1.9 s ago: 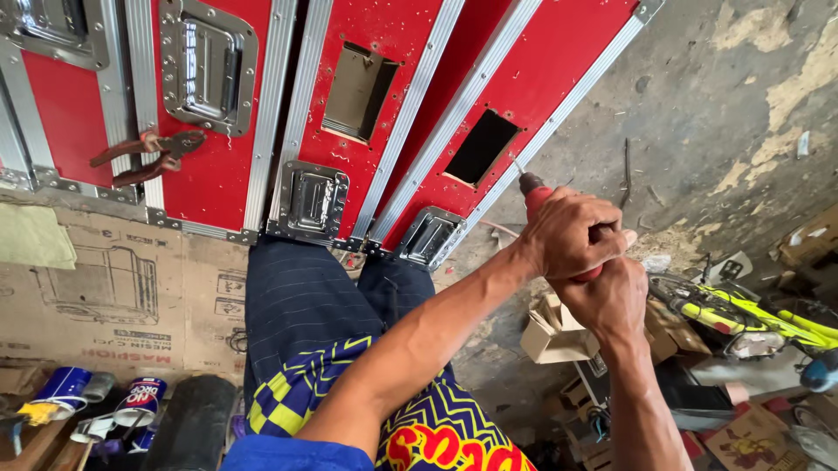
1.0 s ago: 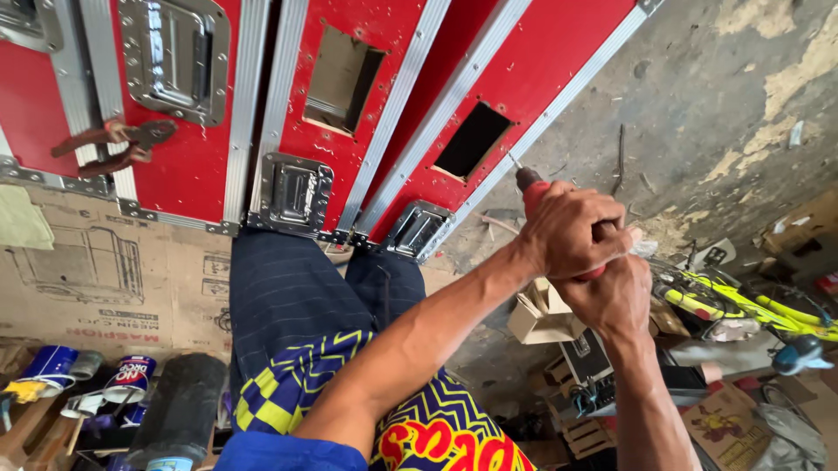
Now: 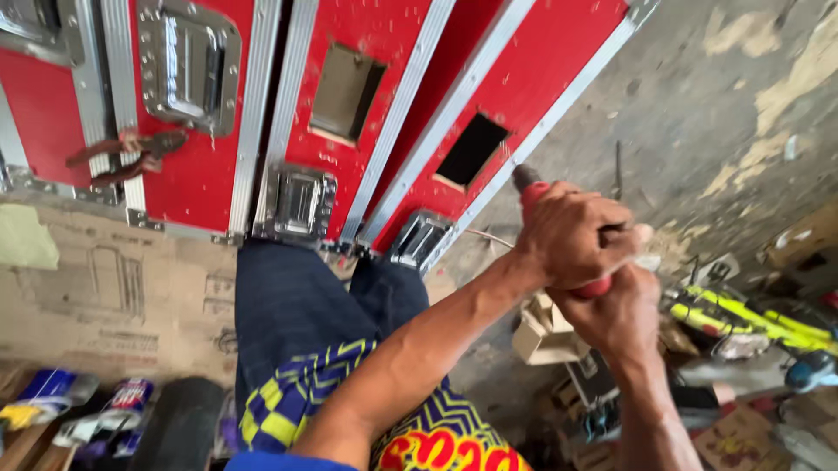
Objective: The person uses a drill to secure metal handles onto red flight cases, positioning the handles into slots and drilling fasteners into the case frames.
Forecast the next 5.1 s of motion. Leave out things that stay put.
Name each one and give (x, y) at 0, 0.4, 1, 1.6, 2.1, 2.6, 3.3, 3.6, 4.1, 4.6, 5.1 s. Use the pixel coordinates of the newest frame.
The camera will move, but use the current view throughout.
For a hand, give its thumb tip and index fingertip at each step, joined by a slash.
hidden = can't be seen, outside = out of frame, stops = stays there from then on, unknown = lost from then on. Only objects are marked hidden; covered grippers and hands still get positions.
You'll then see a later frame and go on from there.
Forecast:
red electric drill: (554, 228) (503, 219) (496, 211) (473, 236) (476, 235) (476, 239) (512, 279) (478, 194) (421, 118) (412, 109) (401, 104)
left hand: (649, 242)/(613, 248) (577, 228)/(546, 238) (556, 202)/(531, 214) (539, 233)/(512, 251) (536, 228)/(511, 244) (535, 236)/(513, 247) (567, 286)/(562, 281) (435, 155)/(500, 159) (402, 84)/(448, 96) (390, 73)/(430, 77) (370, 61)/(419, 69)
right hand: (550, 282)/(578, 267) (500, 270)/(528, 255) (490, 254)/(526, 232) (475, 290)/(507, 266) (473, 283)/(504, 259) (472, 289)/(503, 261) (504, 332)/(548, 289) (454, 233)/(491, 172) (376, 155)/(408, 97) (374, 145)/(405, 85) (353, 150)/(387, 74)

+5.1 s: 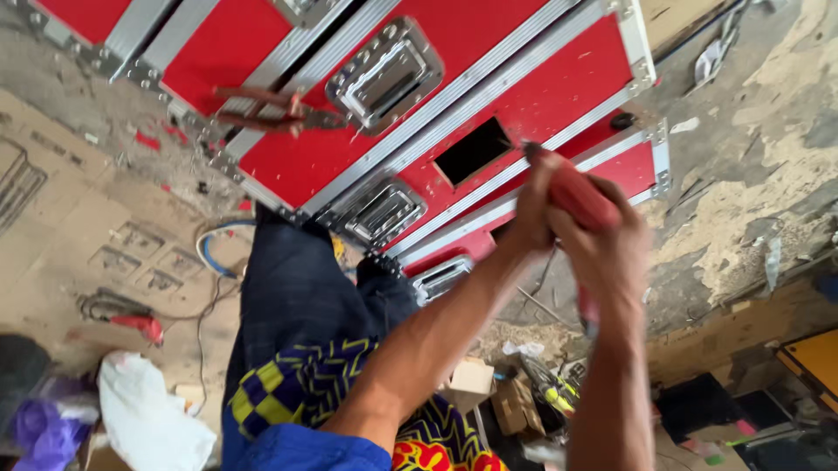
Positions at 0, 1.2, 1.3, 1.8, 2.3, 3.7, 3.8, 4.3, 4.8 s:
red electric drill: (576, 191) (521, 177) (518, 177) (551, 221) (502, 213) (478, 188) (489, 195) (490, 253) (487, 250)
left hand: (551, 150)/(577, 169) (495, 151)/(516, 161) (494, 153)/(517, 165) (522, 185)/(540, 193) (486, 182)/(502, 194) (464, 165)/(499, 180) (469, 159)/(493, 167) (473, 220)/(485, 225) (471, 218)/(489, 226)
right hand: (554, 210)/(589, 174) (506, 203)/(532, 165) (505, 207)/(530, 168) (531, 243)/(558, 204) (487, 238)/(517, 204) (459, 211)/(494, 177) (463, 218)/(498, 178) (472, 275)/(500, 241) (471, 271)/(501, 236)

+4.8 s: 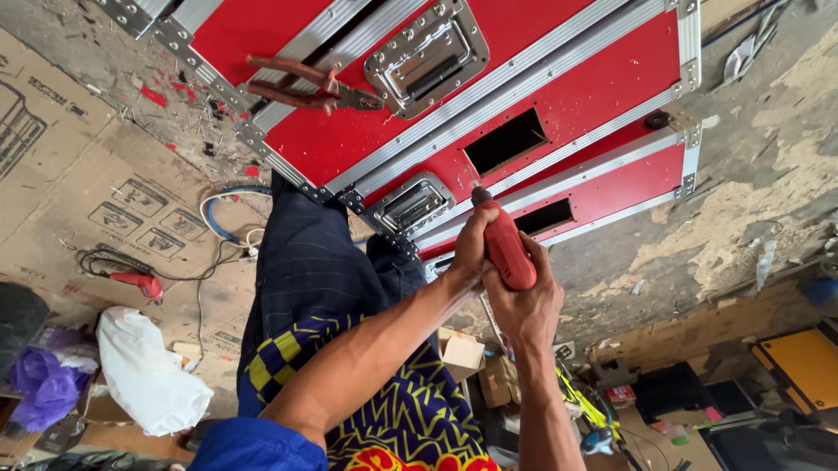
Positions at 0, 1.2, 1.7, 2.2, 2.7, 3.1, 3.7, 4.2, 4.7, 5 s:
red electric drill: (505, 245) (543, 251) (536, 226) (561, 258) (568, 236) (584, 232) (506, 185) (495, 164) stops
left hand: (492, 210)/(508, 219) (527, 216)/(536, 225) (521, 197)/(534, 212) (544, 217)/(554, 227) (555, 198)/(564, 210) (562, 193)/(578, 207) (508, 141)/(503, 150) (495, 123)/(497, 140) stops
right hand: (491, 266)/(523, 233) (530, 270)/(559, 248) (525, 240)/(555, 216) (551, 274)/(583, 252) (558, 254)/(588, 234) (577, 252)/(605, 225) (487, 210)/(524, 181) (473, 182)/(511, 153) (474, 187)/(517, 155) (475, 187)/(518, 157)

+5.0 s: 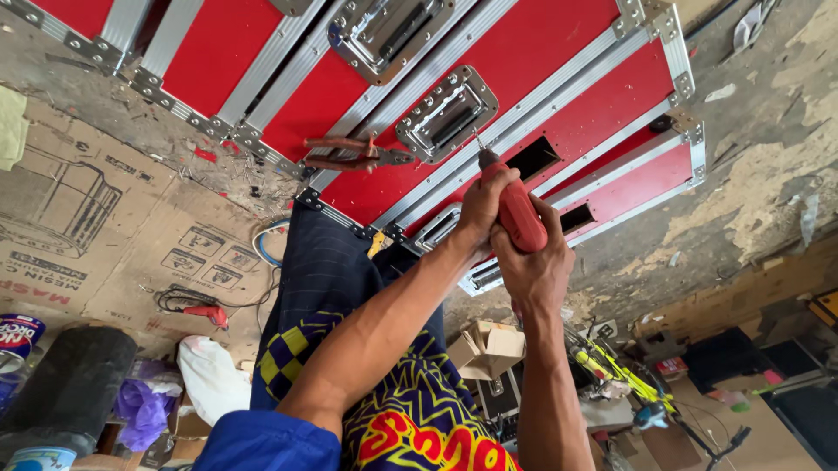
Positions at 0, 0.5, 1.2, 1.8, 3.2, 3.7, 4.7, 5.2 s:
red electric drill: (516, 207) (510, 201) (510, 204) (483, 223) (487, 221) (482, 217) (439, 200) (443, 199)
left hand: (514, 170)/(516, 179) (505, 162)/(514, 175) (499, 167)/(508, 177) (480, 189)/(487, 198) (481, 187)/(487, 196) (472, 183)/(491, 193) (439, 163)/(458, 182) (445, 170)/(463, 197)
right hand: (498, 231)/(532, 199) (491, 223)/(524, 180) (485, 215)/(523, 165) (465, 245)/(499, 203) (471, 242)/(502, 199) (465, 241)/(497, 190) (411, 217)/(462, 177) (424, 224)/(469, 186)

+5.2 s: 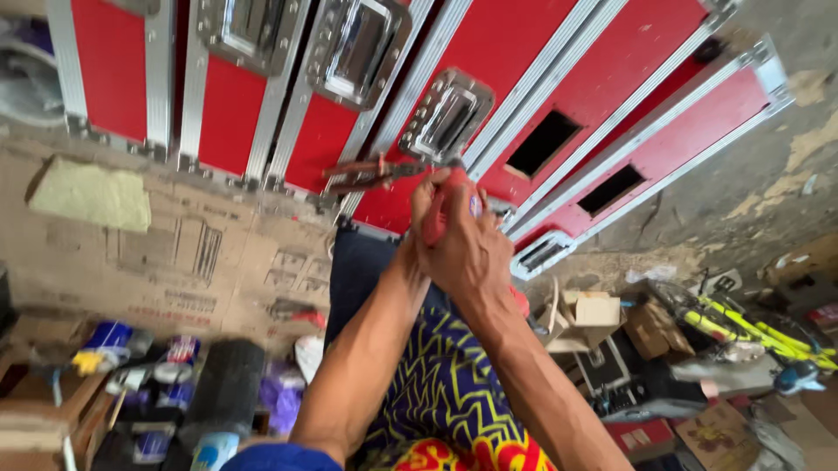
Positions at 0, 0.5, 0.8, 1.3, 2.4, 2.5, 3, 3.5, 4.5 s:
red electric drill: (445, 209) (483, 207) (522, 261) (656, 312) (660, 349) (663, 349) (648, 347) (655, 347) (636, 345)
chrome recessed handle: (498, 213) (498, 213) (498, 213) (489, 219) (554, 147) stops
chrome recessed handle: (542, 254) (542, 254) (542, 254) (542, 254) (542, 254) (542, 254) (577, 231) (563, 267) (567, 273)
left hand: (445, 178)/(469, 200) (474, 168)/(484, 182) (500, 218)/(522, 234) (481, 226)/(463, 215) (539, 177)/(542, 148) (549, 214)/(569, 191) (562, 229)/(565, 216) (551, 265)/(548, 251) (576, 223)/(599, 186)
right hand: (428, 239)/(464, 194) (464, 243)/(493, 190) (509, 295)/(542, 246) (636, 331)/(680, 314) (646, 365)/(676, 352) (650, 365)/(679, 353) (637, 363)/(663, 348) (643, 360)/(667, 349) (626, 359)/(649, 348)

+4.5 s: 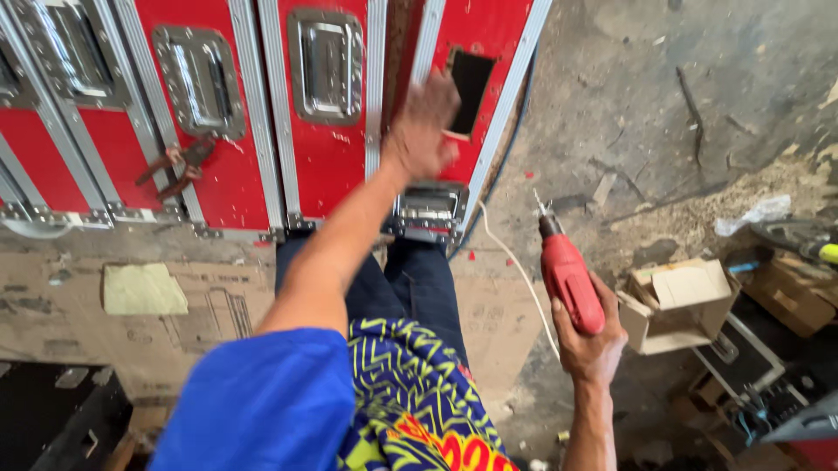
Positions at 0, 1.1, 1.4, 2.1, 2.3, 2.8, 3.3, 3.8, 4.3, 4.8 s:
red electric drill: (570, 277) (569, 277) (563, 272) (558, 263) (560, 261) (557, 258) (548, 257) (567, 253) stops
chrome recessed handle: (429, 207) (429, 207) (429, 207) (429, 207) (429, 207) (429, 207) (429, 207) (429, 207) (459, 127) (466, 79)
left hand: (456, 153)/(457, 97) (478, 169)/(501, 123) (489, 168)/(515, 127) (478, 165)/(509, 119) (499, 92)/(507, 18) (420, 223)/(439, 174) (468, 157)/(463, 98) (448, 212)/(472, 170) (478, 163)/(456, 113) (492, 134)/(455, 78)
right hand: (558, 301)/(592, 276) (554, 301)/(591, 274) (550, 296)/(584, 268) (547, 287)/(585, 256) (548, 288)/(584, 258) (544, 286)/(581, 255) (536, 283)/(571, 252) (554, 278)/(589, 250) stops

